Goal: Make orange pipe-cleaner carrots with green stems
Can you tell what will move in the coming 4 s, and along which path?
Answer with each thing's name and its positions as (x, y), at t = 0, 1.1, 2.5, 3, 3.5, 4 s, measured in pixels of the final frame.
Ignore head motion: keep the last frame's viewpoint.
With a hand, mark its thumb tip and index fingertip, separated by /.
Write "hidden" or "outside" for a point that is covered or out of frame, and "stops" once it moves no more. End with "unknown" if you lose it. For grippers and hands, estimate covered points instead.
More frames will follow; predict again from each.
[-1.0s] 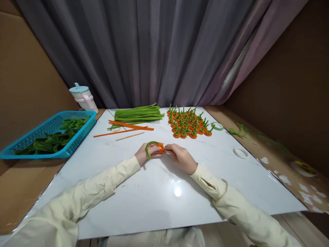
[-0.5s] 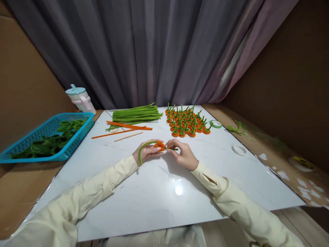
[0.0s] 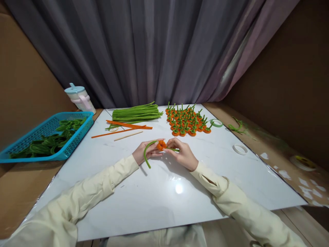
orange pipe-cleaner carrot with green stem: (161, 145) (161, 149) (165, 131) (154, 141) stops
left hand: (159, 143)/(164, 140) (162, 146)/(163, 145) (153, 127)/(153, 129) (156, 142)/(157, 137) (158, 146)/(158, 140) (159, 146)/(158, 140)
right hand: (164, 150)/(168, 146) (166, 144)/(167, 145) (173, 137)/(165, 137) (158, 143)/(156, 144) stops

